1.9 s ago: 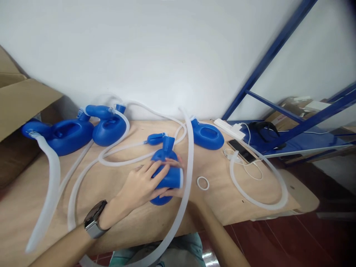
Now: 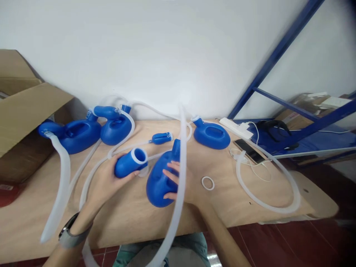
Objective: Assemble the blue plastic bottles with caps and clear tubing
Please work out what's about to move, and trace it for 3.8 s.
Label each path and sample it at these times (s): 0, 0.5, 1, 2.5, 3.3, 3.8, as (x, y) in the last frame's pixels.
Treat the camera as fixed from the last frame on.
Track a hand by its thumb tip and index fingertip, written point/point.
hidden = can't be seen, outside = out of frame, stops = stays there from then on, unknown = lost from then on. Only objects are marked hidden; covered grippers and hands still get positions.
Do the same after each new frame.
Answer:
large blue plastic bottle: (163, 179) (184, 187) (187, 187) (188, 192) (188, 181) (188, 180)
blue funnel cup with handle: (130, 163) (120, 175) (112, 183) (119, 179) stops
white plastic ring: (208, 183) (208, 183) hidden (164, 158) (163, 166) (164, 169)
left hand: (139, 171)/(129, 155) (125, 175)/(118, 169) (116, 182)/(113, 169) (167, 164)/(166, 164) (158, 154)/(177, 154) (169, 141)/(177, 153)
right hand: (164, 199)/(163, 172) (183, 188)/(183, 185) (206, 181)/(197, 172) (161, 173)/(158, 139) (170, 177)/(167, 167) (168, 179)/(170, 171)

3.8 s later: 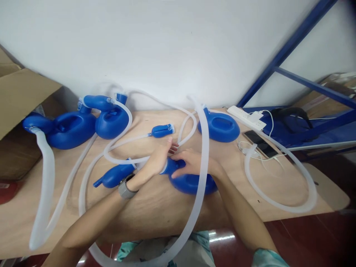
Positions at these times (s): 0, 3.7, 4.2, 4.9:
large blue plastic bottle: (191, 177) (208, 171) stops
white plastic ring: (165, 166) (183, 157) stops
translucent round lid: hidden (144, 167) (145, 166) (155, 155)
right hand: (169, 178)/(172, 168) (144, 172)/(140, 160) (144, 172)/(141, 160) (155, 156)/(150, 150)

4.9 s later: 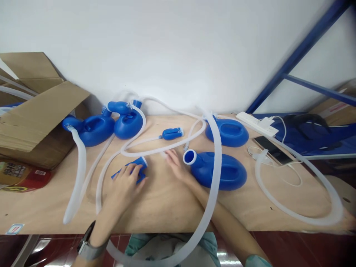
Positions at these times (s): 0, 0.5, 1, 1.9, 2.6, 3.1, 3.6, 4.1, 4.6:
blue funnel cup with handle: (132, 170) (146, 175) (157, 159) (160, 158) (161, 163) (163, 165) (164, 168) stops
translucent round lid: (165, 154) (165, 156) (172, 151) (176, 154) (176, 159) (178, 161) stops
left hand: (144, 175)/(144, 169) (147, 180)/(149, 160) (159, 164)/(155, 148) (156, 155)/(156, 150) (156, 155)/(152, 175) (156, 158)/(153, 178) (158, 160)/(163, 173) (157, 160)/(166, 167) (157, 164)/(164, 161)
right hand: (166, 156)/(161, 150) (166, 156)/(159, 152) (171, 153)/(169, 143) (175, 155)/(171, 144) (167, 164)/(172, 145) (164, 169)/(174, 146) (165, 170)/(178, 147) (167, 171)/(178, 148) (168, 171)/(179, 149)

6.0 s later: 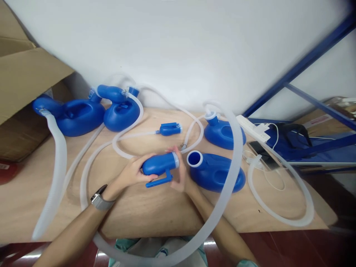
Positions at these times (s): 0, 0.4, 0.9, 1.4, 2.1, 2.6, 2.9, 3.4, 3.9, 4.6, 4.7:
blue funnel cup with handle: (159, 165) (160, 163) (145, 144) (147, 145) (152, 149) (153, 151) (153, 151) (152, 149) (153, 154) (159, 166) (158, 165)
translucent round lid: (176, 159) (176, 157) (156, 131) (158, 132) (164, 139) (165, 142) (165, 142) (163, 139) (166, 143) (175, 160) (174, 159)
left hand: (158, 176)/(157, 154) (157, 174)/(158, 152) (149, 155)/(139, 135) (149, 154)/(142, 137) (153, 161)/(148, 141) (155, 162)/(149, 142) (156, 162)/(148, 142) (155, 159)/(146, 141) (155, 164)/(148, 144) (159, 175)/(161, 155) (155, 171)/(160, 158)
right hand: (161, 181)/(174, 146) (165, 179)/(174, 142) (165, 164)/(172, 140) (168, 157)/(169, 154) (168, 160)/(167, 162) (168, 161)/(165, 161) (168, 162)/(164, 162) (167, 161)/(162, 159) (167, 158)/(171, 140) (173, 154)/(169, 158) (172, 151)/(167, 159)

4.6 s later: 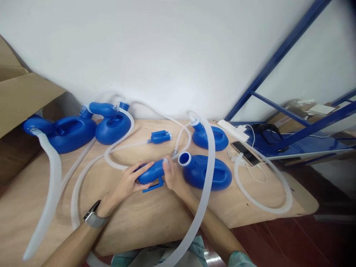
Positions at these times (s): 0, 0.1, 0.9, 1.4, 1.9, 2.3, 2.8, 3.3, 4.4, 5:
blue funnel cup with handle: (152, 173) (151, 172) (150, 175) (144, 168) (129, 156) (142, 165) (158, 175) (161, 177) (161, 183) (161, 183)
translucent round lid: (166, 165) (165, 165) (165, 170) (146, 160) (116, 148) (130, 157) (146, 170) (148, 176) (147, 184) (147, 184)
clear corrugated tube with cap: (273, 211) (273, 211) (273, 211) (273, 211) (264, 206) (259, 203) (220, 223) (195, 219) (199, 222) (183, 209)
left hand: (153, 181)/(153, 162) (149, 178)/(153, 165) (152, 183)/(152, 164) (150, 173)/(144, 161) (133, 157)/(115, 143) (143, 166)/(130, 156) (154, 175)/(149, 161) (155, 182)/(157, 165) (174, 146)/(174, 141) (166, 157)/(173, 148)
right hand: (164, 160)/(161, 165) (163, 158)/(160, 166) (168, 146)/(153, 143) (148, 166)/(139, 152) unknown

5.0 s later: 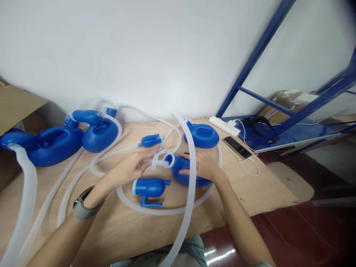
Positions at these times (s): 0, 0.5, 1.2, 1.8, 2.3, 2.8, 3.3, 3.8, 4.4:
large blue plastic bottle: (193, 171) (185, 169) stops
clear corrugated tube with cap: (170, 212) (175, 201) (178, 194) (177, 191) (178, 193) (181, 198) (182, 199) (183, 206) (183, 216)
left hand: (152, 160)/(160, 150) (155, 166)/(163, 153) (155, 173)/(165, 159) (156, 176)/(165, 155) (162, 175)/(163, 155) (155, 174)/(157, 159) (161, 176)/(158, 158) (163, 170)/(156, 160) (164, 163)/(157, 158)
right hand: (179, 171)/(179, 155) (168, 170)/(169, 156) (166, 173)/(167, 157) (165, 173)/(167, 156) (166, 173)/(167, 156) (179, 166)/(177, 157) stops

